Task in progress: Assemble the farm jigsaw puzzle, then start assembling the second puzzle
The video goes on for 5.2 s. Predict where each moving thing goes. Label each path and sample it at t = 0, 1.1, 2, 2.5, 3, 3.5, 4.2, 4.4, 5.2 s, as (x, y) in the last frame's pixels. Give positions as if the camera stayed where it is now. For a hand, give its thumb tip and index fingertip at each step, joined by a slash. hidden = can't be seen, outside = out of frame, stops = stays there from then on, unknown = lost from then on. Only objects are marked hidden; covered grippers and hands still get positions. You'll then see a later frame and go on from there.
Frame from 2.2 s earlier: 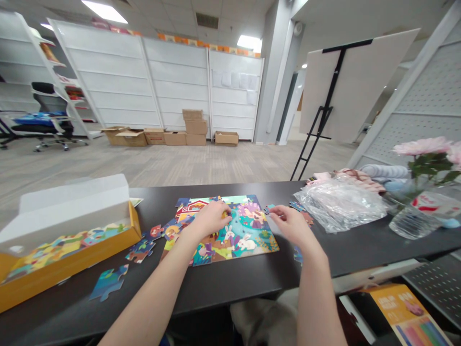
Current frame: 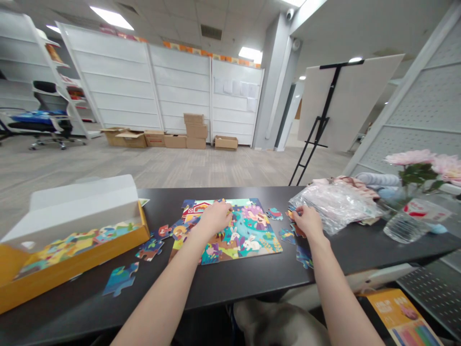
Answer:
blue puzzle edge piece: (294, 209) (236, 196) (238, 196) (247, 196) (246, 198) hidden hidden hidden hidden
left hand: (229, 213)/(231, 215) (238, 200)/(238, 195) (236, 201)/(235, 196) (239, 199)/(244, 195) (240, 206)/(245, 201) (243, 206)/(245, 207) (243, 200)/(247, 197) (241, 196)/(243, 195) (218, 225)/(221, 225)
right hand: (295, 211)/(297, 212) (239, 202)/(239, 191) (241, 199)/(242, 198) (249, 196)/(249, 192) (248, 200)/(248, 196) (258, 197)/(256, 197) (255, 196)/(253, 196) (279, 196)/(278, 196) (302, 224)/(305, 221)

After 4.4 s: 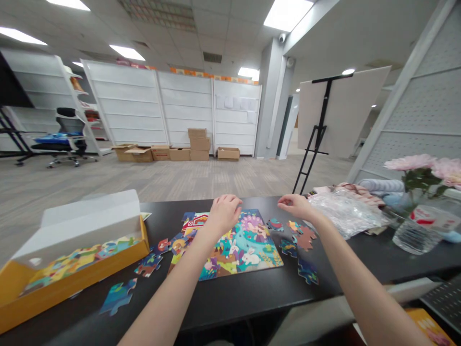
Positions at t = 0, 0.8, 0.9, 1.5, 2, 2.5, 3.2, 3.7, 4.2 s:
brown puzzle piece: (308, 233) (307, 230) (306, 230) (329, 259) (323, 259) stops
blue puzzle piece with orange arc: (178, 245) (178, 245) (178, 245) (178, 245) (178, 245) (178, 245) (179, 244) (178, 242) (167, 234)
left hand: (239, 208)/(242, 206) (215, 238)/(219, 238) (217, 239)/(221, 239) (213, 240)/(217, 240) (169, 231)/(175, 220) (154, 244)/(160, 236) (181, 244)/(178, 234) (179, 242)/(176, 230) (171, 237)/(168, 226)
right hand: (278, 206)/(277, 206) (305, 235)/(307, 232) (302, 231)/(307, 232) (325, 257)/(330, 257) (305, 229)/(307, 227) (235, 212)/(236, 215) (242, 218)/(243, 221) (235, 223)/(235, 227) (234, 227)/(234, 230)

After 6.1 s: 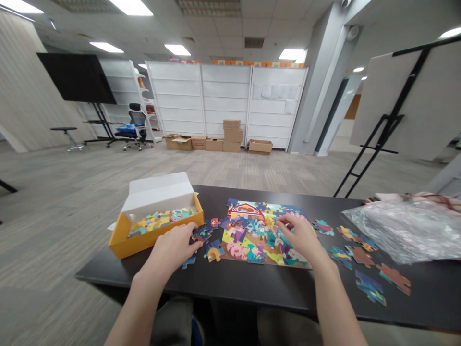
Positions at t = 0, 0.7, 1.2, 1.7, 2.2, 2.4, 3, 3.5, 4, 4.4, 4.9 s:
blue puzzle piece with maroon tab: hidden hidden hidden hidden (211, 218) (213, 227) (201, 234) (193, 222) (211, 248) (234, 270) (231, 272)
left hand: (199, 241)/(197, 232) (242, 227)/(240, 219) (243, 221)/(241, 210) (238, 217)/(236, 209) (211, 223)/(207, 211) (214, 233)/(213, 221) (204, 242)/(204, 230) (188, 228)/(187, 218) (219, 260)/(220, 246) (229, 289)/(236, 263) (229, 245)/(226, 241)
right hand: (279, 222)/(277, 226) (256, 230)/(258, 228) (256, 230)/(257, 228) (258, 229)/(261, 229) (258, 225)/(261, 226) (253, 227)/(257, 227) (252, 226)/(255, 228) (248, 216)/(251, 216) (246, 213)/(247, 214) (245, 213)/(245, 213) (242, 241)/(247, 238)

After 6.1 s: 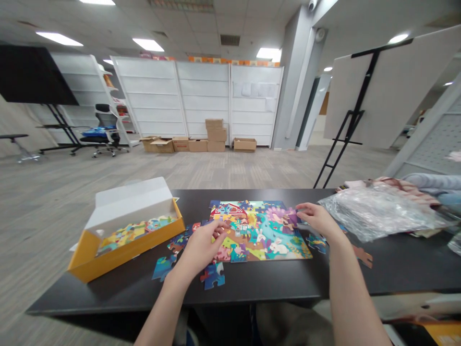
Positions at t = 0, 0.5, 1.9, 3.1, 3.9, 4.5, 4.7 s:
purple puzzle piece: (292, 216) (289, 223) (288, 227) (287, 227) hidden hidden hidden
left hand: (224, 233)/(228, 230) (222, 241)/(226, 238) (220, 243)/(224, 238) (234, 264)/(239, 246) (183, 236)/(187, 232) (192, 264)/(196, 246) (188, 262)/(192, 245)
right hand: (298, 214)/(295, 211) (294, 219)/(292, 216) (287, 222)/(287, 220) (283, 216)/(283, 214) (265, 221)/(265, 220) stops

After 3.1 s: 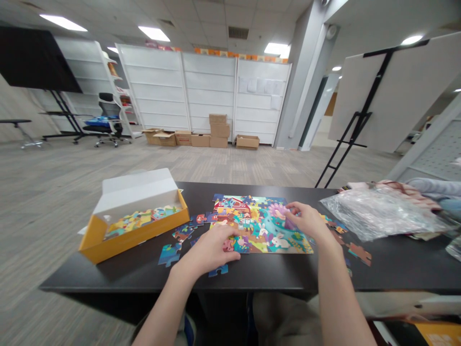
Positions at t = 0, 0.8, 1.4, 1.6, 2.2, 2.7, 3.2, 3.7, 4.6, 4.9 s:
teal and orange puzzle piece: hidden (242, 245) (242, 245) (242, 245) (242, 245) (242, 245) (236, 242) (231, 240) (228, 242) (227, 243)
left hand: (238, 254)/(242, 238) (189, 225)/(192, 222) (196, 252)/(200, 235) (193, 250)/(196, 235) (230, 250)/(232, 235) (223, 236)/(226, 223) (219, 231)/(224, 219) (231, 249)/(231, 228) (218, 253)/(230, 236) (221, 251)/(232, 242)
right hand: (286, 212)/(285, 210) (268, 215)/(268, 215) (268, 216)/(267, 215) (267, 217)/(267, 216) (237, 220)/(240, 213) (236, 217)/(239, 220) (232, 227)/(236, 232) (244, 253)/(240, 241) stops

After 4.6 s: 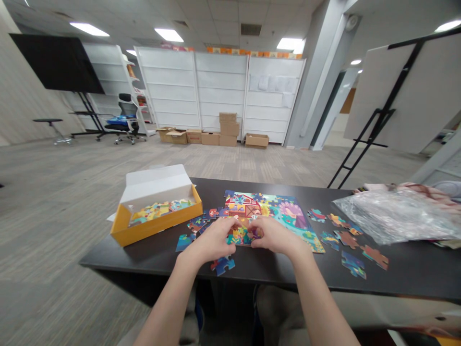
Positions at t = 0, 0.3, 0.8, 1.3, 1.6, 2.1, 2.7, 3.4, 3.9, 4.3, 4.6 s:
red and navy puzzle piece: (213, 212) (213, 212) (213, 212) (213, 212) (213, 212) (213, 212) (213, 212) (213, 212) (216, 212) (216, 209) (238, 202)
left hand: (230, 245)/(242, 230) (233, 244)/(243, 236) (240, 243)/(245, 233) (242, 245)/(250, 232) (242, 244)/(248, 232) (241, 243)/(246, 231) (241, 242)/(247, 231) (216, 214)/(219, 205) (217, 217)/(220, 203) (216, 213)/(220, 200) (237, 209)/(237, 190)
right hand: (253, 245)/(249, 236) (253, 245)/(248, 236) (253, 244)/(249, 237) (262, 230)/(259, 224) (281, 224)/(278, 219) (365, 227)/(361, 229) (350, 229)/(353, 227) (343, 218)/(346, 217) (299, 204)/(297, 202) (282, 201)/(280, 200) (247, 204)/(246, 206)

